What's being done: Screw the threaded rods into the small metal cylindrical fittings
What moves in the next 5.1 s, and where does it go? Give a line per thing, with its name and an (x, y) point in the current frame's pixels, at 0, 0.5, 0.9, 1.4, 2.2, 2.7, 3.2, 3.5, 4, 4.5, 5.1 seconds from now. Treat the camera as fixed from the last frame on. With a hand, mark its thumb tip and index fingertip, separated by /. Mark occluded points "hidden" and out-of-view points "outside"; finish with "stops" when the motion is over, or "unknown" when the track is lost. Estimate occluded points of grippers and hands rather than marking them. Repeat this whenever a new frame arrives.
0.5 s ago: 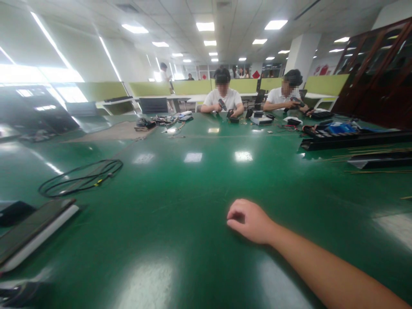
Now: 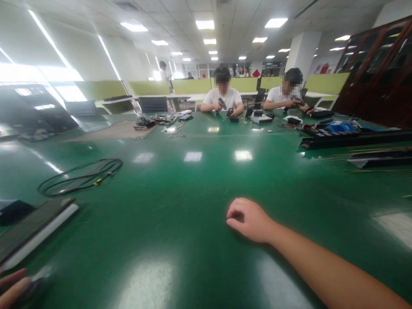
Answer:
metal cylindrical fitting with threaded rod: (88, 248) (120, 227) (218, 200) (219, 208) (223, 214) (226, 212) (228, 208) stops
right hand: (230, 222)/(230, 222) (231, 221)/(229, 220) (233, 219)/(231, 220) (232, 220)/(234, 221) (234, 222)/(231, 220) (234, 221)/(232, 219) (237, 215)/(233, 204) (237, 216)/(233, 206) (236, 213)/(231, 209) (235, 214)/(232, 212) (235, 214)/(233, 211)

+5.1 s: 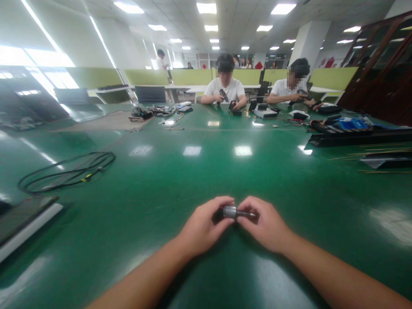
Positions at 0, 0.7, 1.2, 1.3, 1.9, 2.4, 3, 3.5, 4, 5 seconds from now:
metal cylindrical fitting with threaded rod: (234, 212) (233, 212) (232, 209) (232, 209) (231, 208) (230, 206) (228, 204) (227, 203) (226, 204) (217, 192)
left hand: (230, 220)/(233, 203) (229, 220)/(233, 203) (229, 216)/(233, 204) (229, 216)/(233, 204) (228, 215)/(231, 203) (227, 213)/(231, 201) (226, 210)/(229, 198) (226, 209)/(228, 198) (225, 209)/(228, 198) (219, 198)/(217, 189)
right hand: (241, 217)/(239, 215) (239, 219)/(239, 216) (238, 214)/(238, 213) (238, 213)/(238, 213) (240, 211)/(240, 212) (241, 209)/(242, 210) (244, 205)/(244, 208) (244, 204)/(245, 208) (245, 203)/(246, 207) (252, 196)/(251, 209)

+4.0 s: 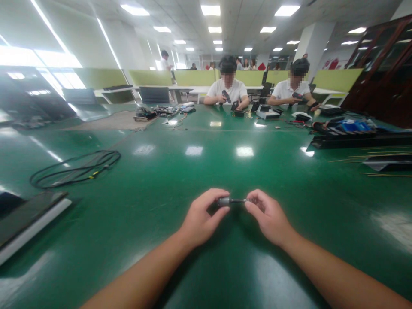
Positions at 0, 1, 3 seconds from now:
metal cylindrical fitting with threaded rod: (229, 202) (219, 191) outside
left hand: (227, 208)/(229, 197) (221, 197)/(219, 188) (162, 267)/(173, 250)
right hand: (246, 202)/(247, 207) (253, 196)/(252, 209) (234, 221)/(236, 223)

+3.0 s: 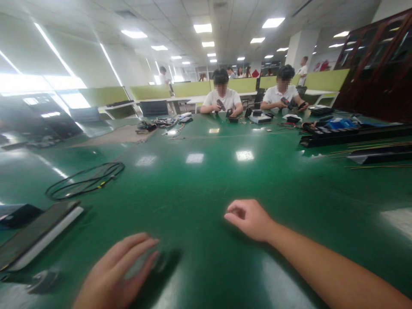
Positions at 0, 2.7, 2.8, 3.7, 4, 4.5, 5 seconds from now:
metal cylindrical fitting with threaded rod: (40, 282) hidden (133, 221) (217, 211) (218, 208) stops
right hand: (226, 216)/(229, 218) (224, 231)/(227, 230) (224, 229)/(226, 227) (227, 229)/(228, 226) (227, 229)/(233, 231) (229, 219)/(228, 207) (234, 216)/(229, 210)

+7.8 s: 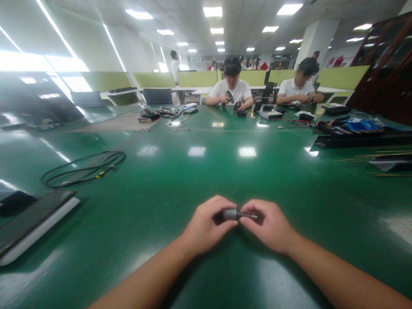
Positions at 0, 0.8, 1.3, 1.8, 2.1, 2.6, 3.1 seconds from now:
metal cylindrical fitting with threaded rod: (235, 214) (234, 212) (232, 209) (232, 208) (232, 208) (231, 207) (229, 205)
left hand: (237, 222)/(238, 211) (236, 219)/(237, 209) (234, 216)/(235, 205) (233, 215)/(234, 203) (233, 214)/(233, 203) (232, 214)/(232, 202) (230, 212)/(231, 200)
right hand: (243, 218)/(242, 219) (242, 217)/(243, 217) (243, 214)/(244, 214) (244, 212)/(245, 213) (244, 212)/(245, 212) (246, 212)/(247, 211) (246, 208)/(248, 212)

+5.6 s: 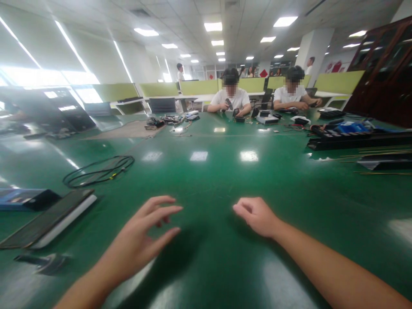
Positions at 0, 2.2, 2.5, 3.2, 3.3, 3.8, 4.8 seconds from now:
metal cylindrical fitting with threaded rod: (46, 264) hidden (118, 220) (220, 196) (219, 196) (223, 202) (226, 203)
right hand: (234, 206)/(242, 219) (230, 236)/(224, 214) (230, 235)/(224, 215) (226, 221)/(229, 221) (224, 224)/(230, 224) (229, 226)/(237, 227) (234, 218)/(233, 210)

